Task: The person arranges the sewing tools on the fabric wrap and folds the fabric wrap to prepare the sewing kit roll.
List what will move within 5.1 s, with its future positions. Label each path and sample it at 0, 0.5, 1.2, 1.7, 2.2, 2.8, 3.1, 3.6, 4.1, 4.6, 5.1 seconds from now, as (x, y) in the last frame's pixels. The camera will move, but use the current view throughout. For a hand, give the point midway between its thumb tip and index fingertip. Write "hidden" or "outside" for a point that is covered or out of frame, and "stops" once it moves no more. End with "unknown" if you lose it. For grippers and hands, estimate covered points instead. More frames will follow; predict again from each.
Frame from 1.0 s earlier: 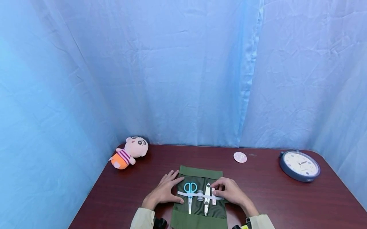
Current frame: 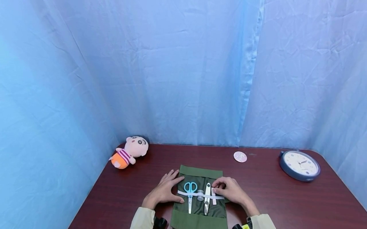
green fabric tool wrap: (200, 198) (200, 198) (200, 198) (200, 198) (200, 198) (200, 198) (200, 198) (204, 197) (207, 195) (209, 194) (211, 192)
small flat white needle packet: (214, 196) (214, 196) (214, 196) (214, 196) (214, 196) (214, 196) (214, 196) (216, 192) (217, 188) (218, 184) (217, 180)
left hand: (188, 187) (187, 180) (189, 176) (191, 177) unknown
right hand: (215, 187) (219, 184) (221, 195) (217, 214) (222, 226) (223, 226) (224, 226) (232, 224) (237, 220) (239, 206) (239, 193)

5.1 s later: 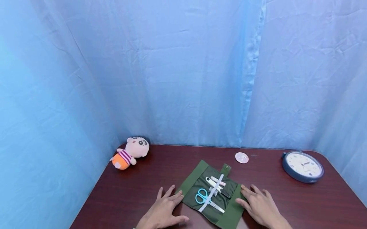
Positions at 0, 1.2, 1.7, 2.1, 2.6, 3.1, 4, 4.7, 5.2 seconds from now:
green fabric tool wrap: (212, 193) (215, 188) stops
small flat white needle packet: (218, 181) (211, 174) stops
left hand: (190, 204) (195, 219) (195, 219) (195, 214) (194, 208) (192, 204) (194, 193) (194, 192) (190, 196)
right hand: (240, 194) (228, 175) (227, 173) (231, 186) (238, 210) (239, 207) (240, 201) (243, 202) (246, 205)

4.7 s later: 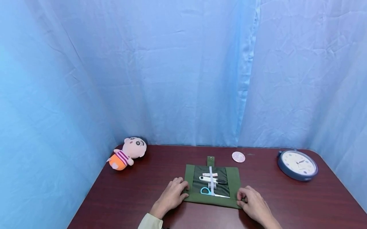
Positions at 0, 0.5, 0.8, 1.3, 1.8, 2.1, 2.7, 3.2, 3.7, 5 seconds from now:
left hand: (191, 192) (188, 195) (189, 196) (189, 196) (190, 195) (189, 193) (185, 189) (184, 188) (187, 183) (186, 183)
right hand: (241, 200) (244, 203) (245, 208) (242, 202) (242, 201) (242, 197) (241, 189) (238, 190) stops

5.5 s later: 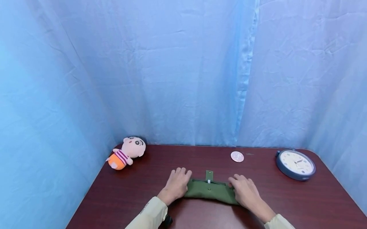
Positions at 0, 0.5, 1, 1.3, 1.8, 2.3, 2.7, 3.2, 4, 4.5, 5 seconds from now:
left hand: (189, 179) (191, 185) (205, 195) (206, 197) stops
right hand: (236, 186) (235, 192) (228, 195) (228, 197) (228, 191) (218, 176) (213, 175) (213, 170) (212, 183) (212, 186) (213, 186)

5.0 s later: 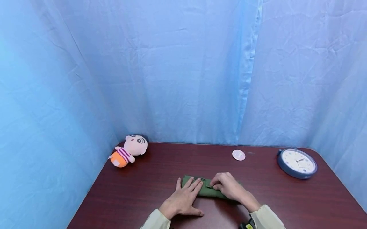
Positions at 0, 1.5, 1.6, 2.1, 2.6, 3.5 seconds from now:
right hand: (215, 185) (213, 187) (213, 187) (214, 188) (212, 187) (222, 194)

